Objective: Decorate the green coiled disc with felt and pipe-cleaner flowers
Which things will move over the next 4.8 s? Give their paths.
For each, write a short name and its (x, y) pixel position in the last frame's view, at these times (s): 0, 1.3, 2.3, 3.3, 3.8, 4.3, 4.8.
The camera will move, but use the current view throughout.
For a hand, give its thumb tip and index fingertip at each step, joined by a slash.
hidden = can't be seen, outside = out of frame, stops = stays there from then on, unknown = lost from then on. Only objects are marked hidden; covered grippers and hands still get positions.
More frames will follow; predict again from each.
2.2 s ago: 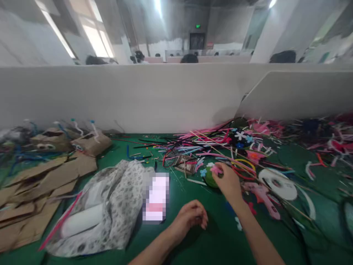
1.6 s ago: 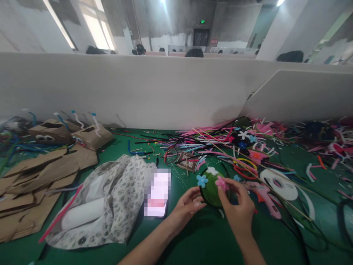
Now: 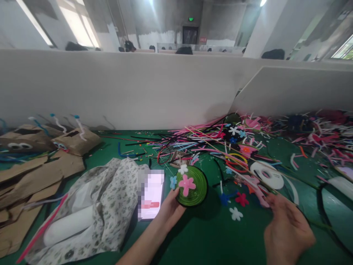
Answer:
green coiled disc with flowers: (191, 186) (196, 213) (196, 194) (180, 187) stops
dark blue pipe-cleaner flower: (225, 199) (225, 199) (225, 199) (230, 222) (205, 212) (181, 202) (173, 203)
short bent white pipe cleaner: hidden hidden (235, 194) (203, 200) stops
straight pale pipe cleaner: hidden hidden hidden hidden (225, 168) (206, 171) (206, 171)
left hand: (180, 187)/(183, 178) (198, 223)/(192, 200) (198, 202)/(190, 184) (240, 231)/(238, 221) unknown
right hand: (276, 197)/(279, 195) (206, 223)/(206, 210) (249, 202)/(244, 198) (243, 222)/(239, 213) (237, 176)/(232, 172) (233, 160)/(234, 156) (230, 161)/(230, 156)

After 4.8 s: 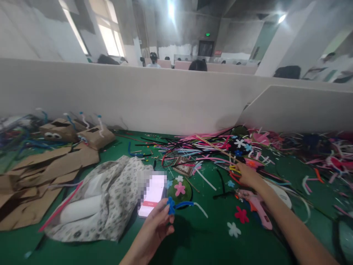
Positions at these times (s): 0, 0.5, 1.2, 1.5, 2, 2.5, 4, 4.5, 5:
dark blue pipe-cleaner flower: (172, 205) (177, 212) (181, 216) (193, 224) (201, 230) (199, 227) hidden (207, 223) (193, 210)
scissors with red and yellow handles: (234, 170) (235, 177) (238, 195) (228, 212) (233, 229) (221, 236) (234, 200) (234, 224) (228, 238)
left hand: (170, 206)/(170, 202) (174, 213)/(176, 206) (181, 218)/(178, 216) (192, 222)/(189, 220) (200, 228)/(198, 226) (200, 227)/(198, 222) (196, 235)/(191, 237) (203, 221)/(201, 239) (193, 214)/(190, 227)

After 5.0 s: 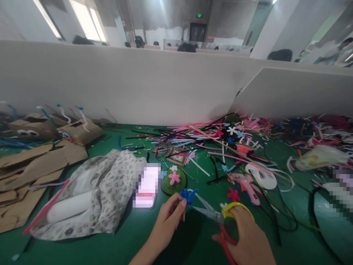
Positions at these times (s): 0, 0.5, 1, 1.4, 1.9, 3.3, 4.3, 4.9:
dark blue pipe-cleaner flower: (186, 197) (193, 203) (192, 208) (190, 200) (190, 197) (196, 236) (195, 235) (191, 218)
scissors with red and yellow handles: (221, 218) (219, 222) (214, 224) (213, 217) (219, 198) (219, 192) stops
left hand: (187, 200)/(184, 212) (193, 208)/(190, 224) (193, 213)/(192, 228) (191, 204)/(192, 214) (190, 200)/(190, 211) (196, 235)/(192, 244) (200, 240)/(194, 258) (191, 218)/(184, 230)
right hand: (217, 231)/(227, 212) (211, 234)/(224, 216) (207, 237)/(219, 224) (207, 225)/(216, 218) (218, 210)/(222, 197) (200, 231)/(197, 222) (201, 237)/(198, 234) (198, 220)/(197, 220)

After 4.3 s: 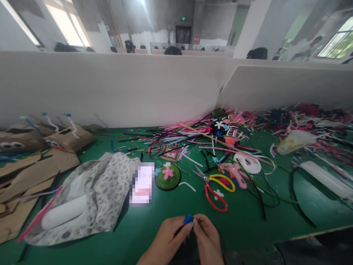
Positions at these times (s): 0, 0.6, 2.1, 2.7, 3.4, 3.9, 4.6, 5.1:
dark blue pipe-cleaner flower: (189, 219) (184, 205) hidden hidden (171, 211) (168, 214) (171, 186) (168, 178)
scissors with red and yellow handles: (210, 181) (210, 181) (210, 179) (223, 169) (213, 176) (211, 178) stops
red flower: (219, 179) (219, 179) (219, 179) (219, 179) (185, 195) (179, 196) (203, 197) (205, 196)
white flower: (218, 195) (218, 195) (218, 195) (200, 199) (175, 205) (173, 205) (198, 205) (199, 204)
left hand: (192, 223)/(188, 239) (184, 205)/(179, 218) (190, 212)/(190, 218) (222, 209)/(218, 204) (173, 198)/(177, 193) (165, 220)/(165, 216) (166, 188)/(170, 185) (163, 179)/(164, 179)
right hand: (194, 220)/(192, 219) (190, 206)/(190, 208) (219, 192)/(214, 189) (232, 169)/(225, 166) (220, 182)/(219, 182) (180, 209)/(175, 204) (207, 210)/(198, 205) (207, 210)/(198, 205)

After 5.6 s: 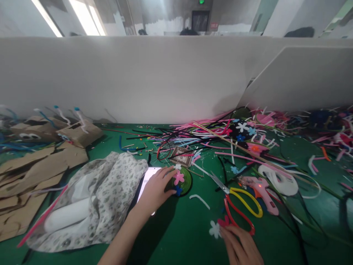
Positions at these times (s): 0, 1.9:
red flower: (224, 222) (226, 232)
left hand: (173, 190)/(178, 172) (176, 196)/(178, 182)

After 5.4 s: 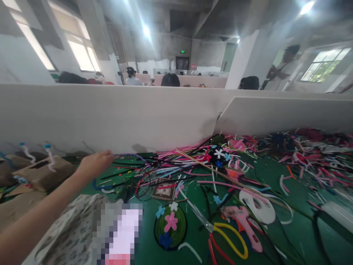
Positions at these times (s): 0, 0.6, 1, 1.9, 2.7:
purple pipe cleaner: (135, 156) (179, 195) outside outside outside
left hand: (115, 158)/(116, 160) (165, 217)/(166, 227) outside outside outside

